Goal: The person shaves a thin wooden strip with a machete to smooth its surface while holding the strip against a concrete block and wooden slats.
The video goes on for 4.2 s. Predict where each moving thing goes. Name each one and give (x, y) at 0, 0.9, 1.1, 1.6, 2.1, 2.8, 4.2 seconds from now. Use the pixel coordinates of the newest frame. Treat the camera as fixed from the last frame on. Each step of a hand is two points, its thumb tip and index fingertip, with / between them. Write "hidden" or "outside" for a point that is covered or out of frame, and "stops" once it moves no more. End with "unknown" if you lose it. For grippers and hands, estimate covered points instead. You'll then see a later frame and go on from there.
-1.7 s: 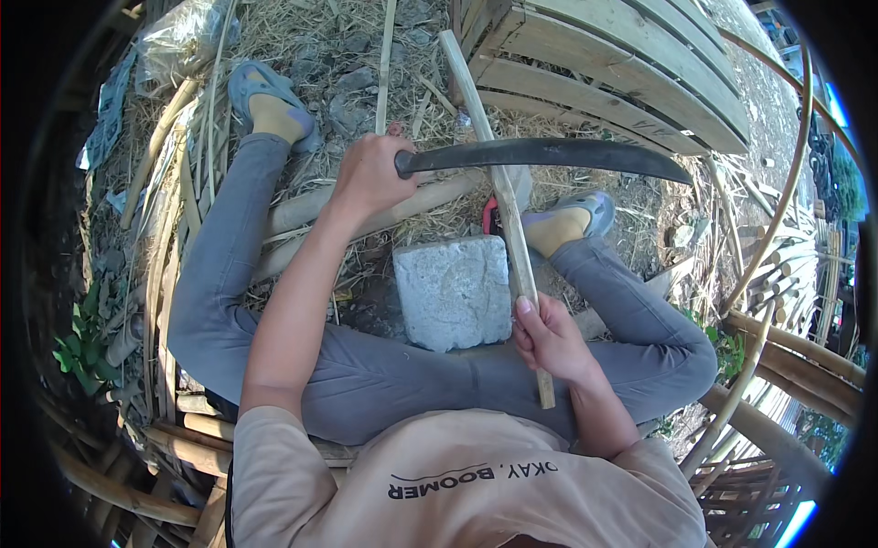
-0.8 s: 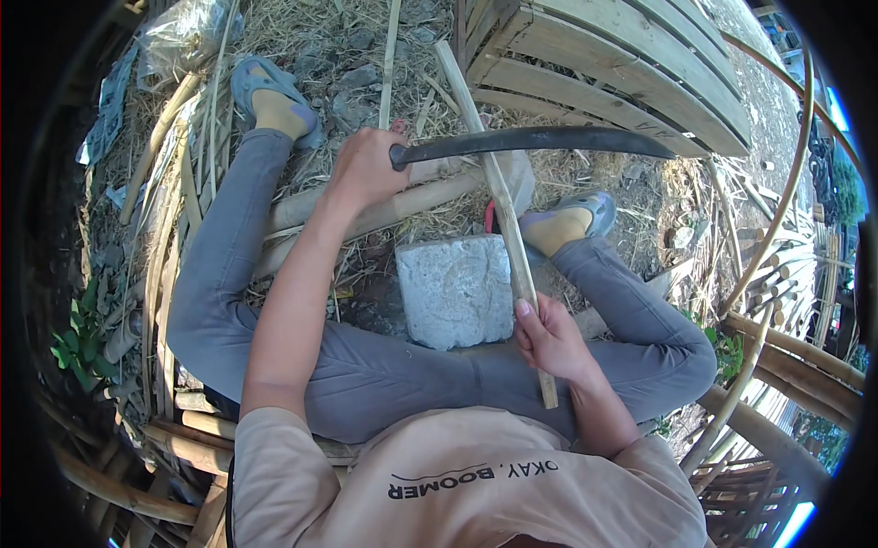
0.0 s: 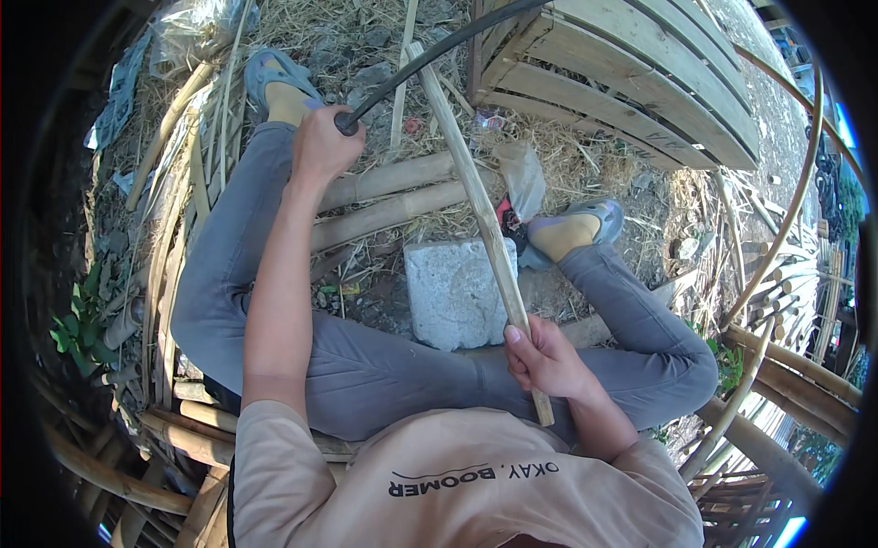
dark-bladed machete: (432, 52) (473, 100) (498, 131) (520, 132) (520, 144) (517, 143) (542, 120)
thin wooden strip: (487, 222) (488, 242) (497, 239) (512, 211) (514, 220) (503, 227) (544, 191)
left hand: (358, 124)/(351, 126) (375, 142)/(372, 142) (398, 156)/(395, 155) (416, 161)/(409, 160) (410, 158)/(401, 155) (408, 152)/(405, 148) (426, 148)/(418, 148)
right hand: (506, 326)/(512, 347) (505, 324)/(512, 343) (509, 308)/(511, 331) (516, 306)/(516, 326) (517, 318)/(522, 332) (512, 311)/(510, 330) (544, 283)/(525, 316)

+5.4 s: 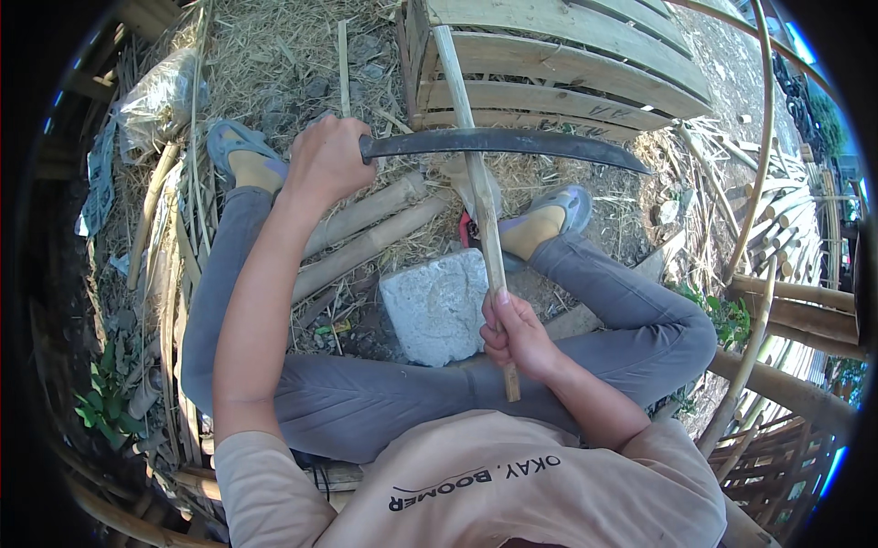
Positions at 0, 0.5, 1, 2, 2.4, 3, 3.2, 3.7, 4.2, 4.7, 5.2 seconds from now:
dark-bladed machete: (487, 140) (471, 112) (466, 100) (482, 116) (443, 82) (474, 126) (490, 136) (490, 121) (507, 142) (478, 91) (483, 91)
thin wooden strip: (484, 208) (485, 205) (484, 207) (483, 207) (435, 235) (485, 204) (489, 204) stops
left hand: (366, 155)/(358, 152) (365, 159)/(356, 155) (361, 151)/(360, 143) (354, 132)/(352, 123) (330, 122)/(327, 117) (362, 158)/(357, 151) (373, 159)/(370, 152) (362, 143)/(361, 135) (378, 153)/(377, 146) (355, 128)/(354, 123) (356, 135)/(355, 125)
right hand: (501, 287)/(493, 323) (501, 288)/(493, 323) (501, 290)/(494, 326) (500, 286)/(491, 321) (484, 300)/(483, 335) (506, 283)/(496, 319) (506, 282)/(495, 317) (509, 280)/(502, 310) stops

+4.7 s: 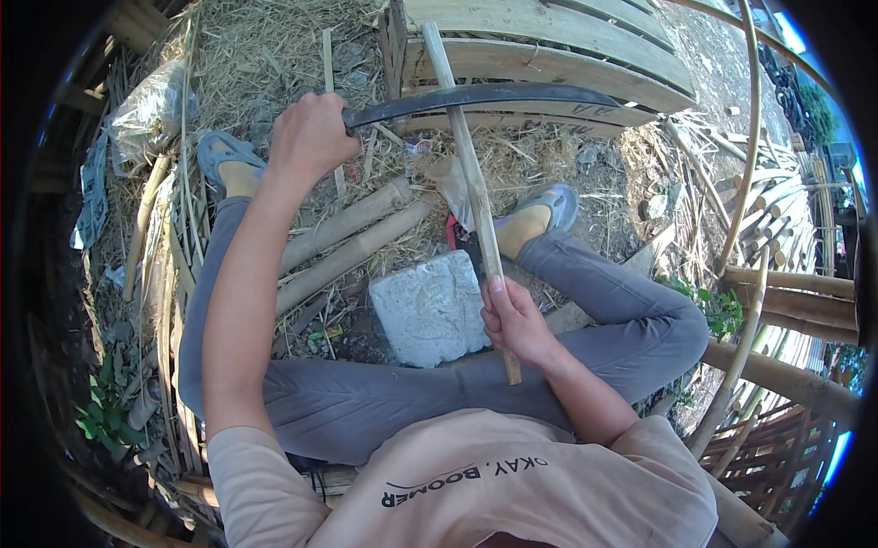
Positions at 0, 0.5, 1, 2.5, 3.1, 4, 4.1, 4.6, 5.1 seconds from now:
dark-bladed machete: (462, 95) (467, 94) (490, 132) (411, 62) (435, 56) (482, 118) (487, 128) (470, 72) (487, 110)
left hand: (343, 134)/(342, 129) (344, 142)/(343, 131) (358, 145)/(360, 131) (314, 127)/(308, 124) (334, 114)/(332, 107) (356, 133)/(353, 125) (359, 135)/(357, 127) (340, 89)/(340, 85) (359, 115)/(359, 103)
right hand: (495, 276)/(490, 306) (494, 280)/(490, 309) (499, 279)/(498, 308) (495, 281)/(491, 312) (491, 287)/(488, 313) (484, 298)/(484, 303) (484, 299)/(486, 302) (494, 293)/(496, 296) (492, 291)/(494, 292)

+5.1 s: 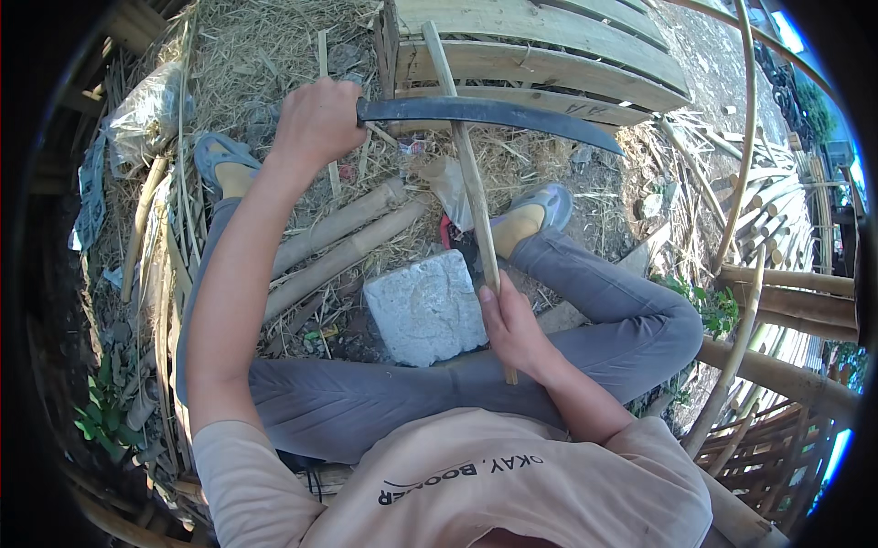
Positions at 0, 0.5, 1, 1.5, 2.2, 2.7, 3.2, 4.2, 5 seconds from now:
dark-bladed machete: (475, 110) (462, 105) (452, 79) (447, 63) (453, 63) (430, 34) (435, 36) (432, 42) (440, 66)
thin wooden strip: (476, 199) (477, 201) (475, 203) (473, 204) stops
left hand: (347, 118)/(348, 106) (333, 115)/(332, 104) (323, 96)/(323, 87) (323, 91)/(323, 78) (323, 86)/(325, 80) (312, 79)/(309, 73) (317, 73)/(315, 72) (314, 80)/(312, 73) (327, 107)/(317, 108)
right hand: (482, 290)/(484, 291) (481, 296)/(485, 296) (477, 301)/(479, 302) (476, 302)/(476, 299) (476, 304)/(478, 302) (477, 301)/(479, 298) (473, 305)/(476, 302) stops

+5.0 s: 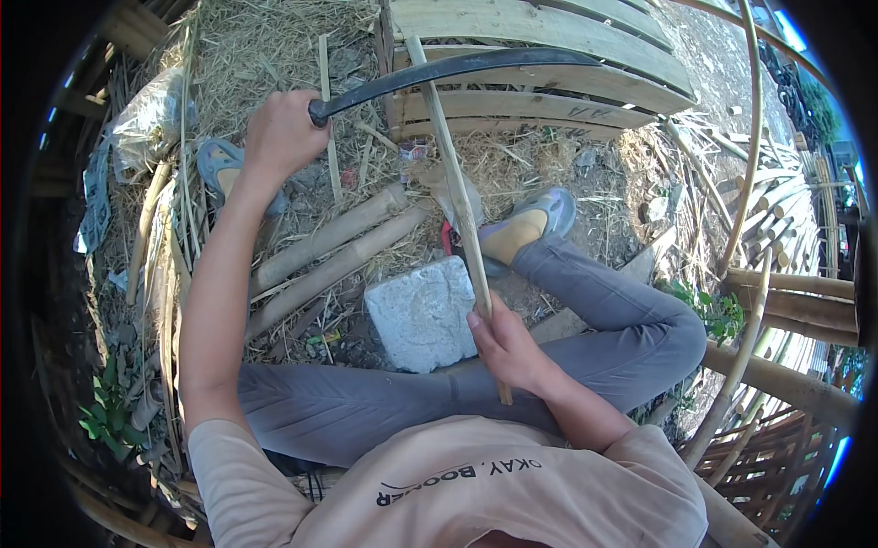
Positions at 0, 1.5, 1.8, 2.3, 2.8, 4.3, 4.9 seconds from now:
dark-bladed machete: (435, 70) (694, 258) (692, 162) (790, 162) (712, 92) (413, 181) (407, 182)
thin wooden strip: (465, 215) (459, 216) (453, 219) (457, 219) (443, 228) (415, 217) (420, 229)
left hand: (321, 115)/(312, 115) (571, 355)/(554, 309) (520, 321)/(472, 259) (469, 297)/(487, 321) (429, 279)/(436, 315) (405, 295)/(417, 329) (409, 288)/(418, 322)
right hand: (468, 318)/(470, 311) (486, 356)/(494, 320) (567, 278)/(569, 268) (708, 226)/(698, 194) (625, 172)/(618, 201) (530, 232)/(542, 225) (536, 214)/(538, 198)

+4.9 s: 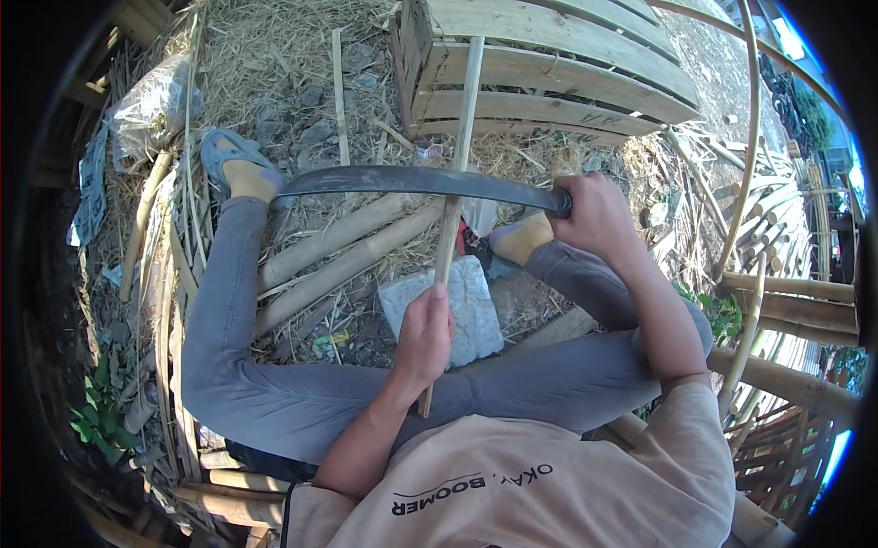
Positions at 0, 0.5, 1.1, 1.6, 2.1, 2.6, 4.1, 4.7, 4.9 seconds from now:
dark-bladed machete: (432, 179) (441, 158) (431, 151) (470, 104) (446, 106) (452, 93) (471, 90) (465, 160) (481, 112)
left hand: (437, 285)/(444, 320) (441, 282)/(447, 315) (448, 285)/(453, 317) (447, 285)/(453, 317) (445, 287)/(450, 318) (444, 285)/(447, 320) (442, 286)/(447, 322) (448, 305)/(451, 337) (449, 302)/(453, 331)
right hand: (559, 216)/(560, 200) (565, 184)/(561, 164) (559, 181)/(557, 164) (586, 147)/(586, 137) (566, 151)/(564, 135) (571, 140)/(571, 126) (580, 152)/(583, 138) (588, 168)/(591, 150) (601, 165)/(603, 150)

